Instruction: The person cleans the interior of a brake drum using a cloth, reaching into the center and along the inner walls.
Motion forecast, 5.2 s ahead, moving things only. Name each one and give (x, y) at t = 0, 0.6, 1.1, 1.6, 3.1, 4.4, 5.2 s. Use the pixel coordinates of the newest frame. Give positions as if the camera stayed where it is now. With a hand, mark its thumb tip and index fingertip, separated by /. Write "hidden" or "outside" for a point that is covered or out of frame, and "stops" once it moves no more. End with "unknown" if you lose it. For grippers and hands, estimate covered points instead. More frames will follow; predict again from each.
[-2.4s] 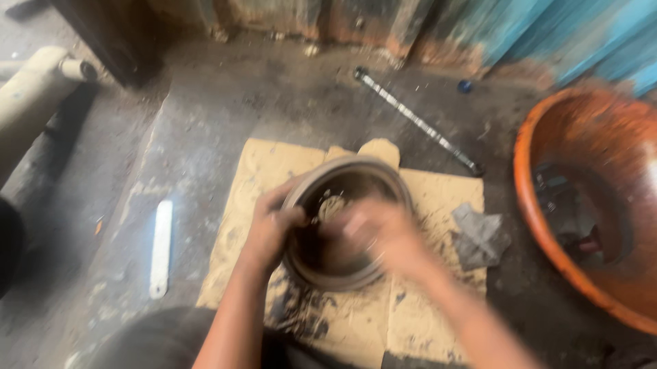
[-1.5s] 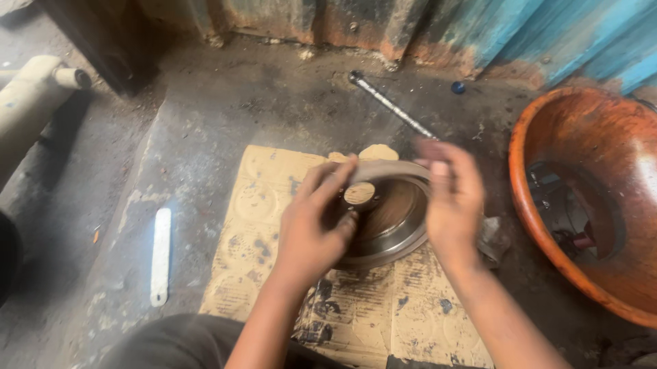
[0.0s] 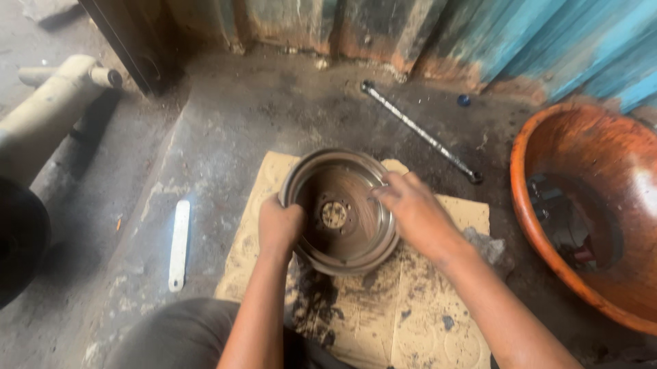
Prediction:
round metal brake drum: (340, 212) (360, 212) (362, 220) (358, 216) stops
left hand: (293, 212)/(296, 197) (326, 209)/(317, 178) (323, 217)/(317, 179) (319, 215)/(314, 175) (334, 185)/(318, 176) stops
right hand: (389, 208)/(374, 187) (395, 252)/(371, 239) (385, 253)/(361, 235) (383, 240)/(367, 225) (364, 233)/(357, 220) (357, 257)/(347, 254) (367, 237)/(359, 226)

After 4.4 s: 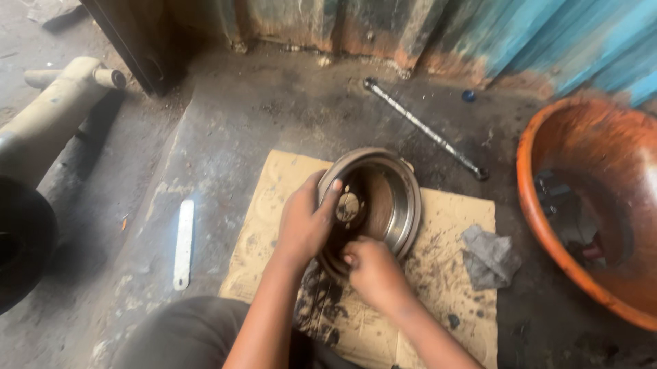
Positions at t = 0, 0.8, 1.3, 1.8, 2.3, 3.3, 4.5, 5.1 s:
small reddish-brown sandpaper piece: hidden (376, 209) hidden hidden hidden hidden (367, 223) hidden
right hand: (366, 251)/(355, 248) (376, 231)/(367, 220) (367, 237)/(355, 234) (377, 229)/(372, 214) (383, 222)/(369, 202) (383, 208)/(384, 191) (370, 220)/(370, 214) (368, 224)/(371, 215)

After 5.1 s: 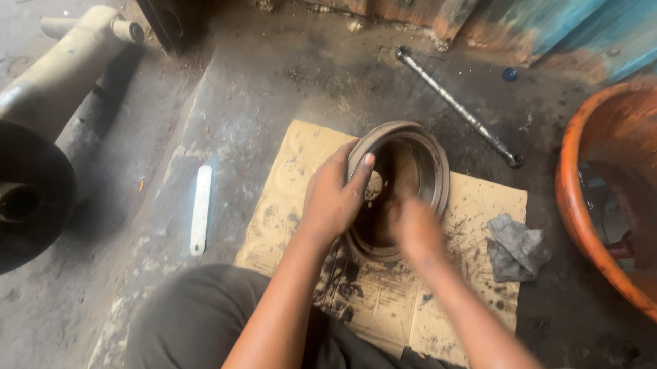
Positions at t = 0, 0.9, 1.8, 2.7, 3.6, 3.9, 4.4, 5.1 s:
round metal brake drum: (396, 191) (392, 198) (392, 199) (395, 195) (391, 193) (388, 201) (387, 197) (420, 199)
small reddish-brown sandpaper piece: hidden hidden (473, 162) hidden hidden hidden (482, 181) (510, 146)
left hand: (368, 159)/(351, 144) (365, 163)/(351, 150) (365, 164)/(349, 148) (370, 160)/(353, 145) (368, 159)/(352, 143) (361, 159)/(349, 144) (355, 169)/(355, 155) (382, 206)/(373, 152)
right hand: (388, 213)/(392, 204) (380, 223)/(390, 211) (463, 175)/(466, 166) (422, 227)/(410, 211) (424, 206)/(412, 190) (412, 218)/(403, 210) (473, 193)/(469, 186) (514, 148)/(509, 141)

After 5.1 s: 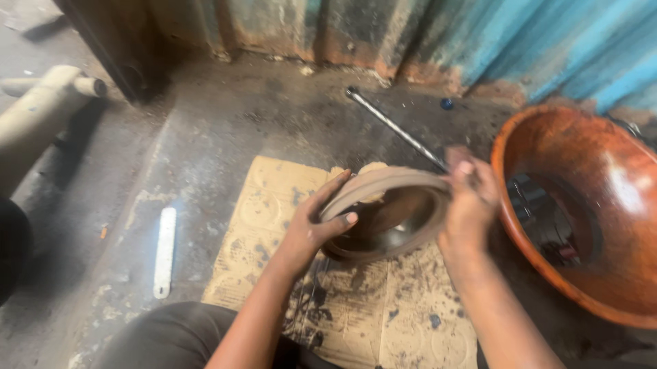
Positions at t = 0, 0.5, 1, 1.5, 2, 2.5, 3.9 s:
round metal brake drum: (384, 213) (365, 211) (349, 221) (361, 220) (362, 225) (364, 219) (360, 220)
small reddish-brown sandpaper piece: (458, 160) (400, 143) (455, 142) (391, 206) (353, 243) hidden hidden
left hand: (349, 222)/(338, 174) (318, 211)/(321, 178) (304, 209)/(304, 187) (334, 197)/(328, 179) stops
right hand: (461, 162)/(457, 156) (407, 149)/(402, 140) (436, 146)/(434, 132) (370, 257)/(362, 247) (364, 237)/(358, 233) (367, 247)/(354, 241) (365, 250)/(354, 244)

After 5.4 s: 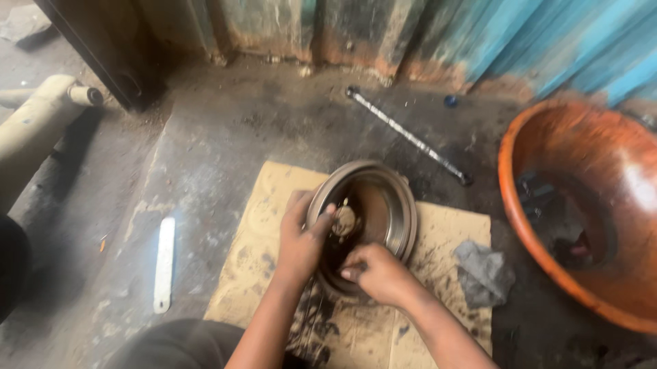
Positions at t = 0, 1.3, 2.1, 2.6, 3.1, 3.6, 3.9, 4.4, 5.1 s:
small reddish-brown sandpaper piece: hidden hidden (343, 264) (341, 258) (340, 252) (338, 246) (344, 239) (355, 228) (371, 212)
right hand: (377, 267)/(355, 256) (366, 263)/(360, 258) (352, 258)/(348, 256) (358, 250)/(355, 247) (375, 258)/(367, 256) (353, 243)/(353, 242) (350, 254)/(348, 253) (355, 249)/(352, 240) (377, 210)/(371, 210)

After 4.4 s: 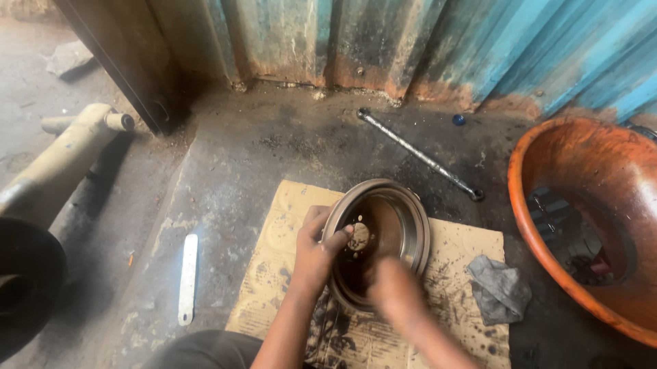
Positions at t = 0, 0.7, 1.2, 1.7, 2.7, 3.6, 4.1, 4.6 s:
round metal brake drum: (376, 244) (373, 246) (371, 247) (376, 246) (375, 248) (376, 248) (378, 249) (362, 246)
small reddish-brown sandpaper piece: (368, 248) (383, 232) hidden hidden (364, 260) (436, 215) (441, 207) (413, 177)
left hand: (348, 232)/(346, 214) (350, 233)/(346, 206) (344, 231)/(342, 209) (344, 231)/(344, 204) (346, 234)/(343, 205) (345, 234)/(344, 206) (335, 233)/(335, 217) (319, 242)/(316, 226)
right hand: (368, 268)/(365, 259) (389, 230)/(383, 230) (403, 228)/(405, 228) (396, 247)/(386, 227) (377, 267)/(366, 247) (440, 217)/(439, 208) (441, 213)/(443, 200) (418, 190)/(419, 171)

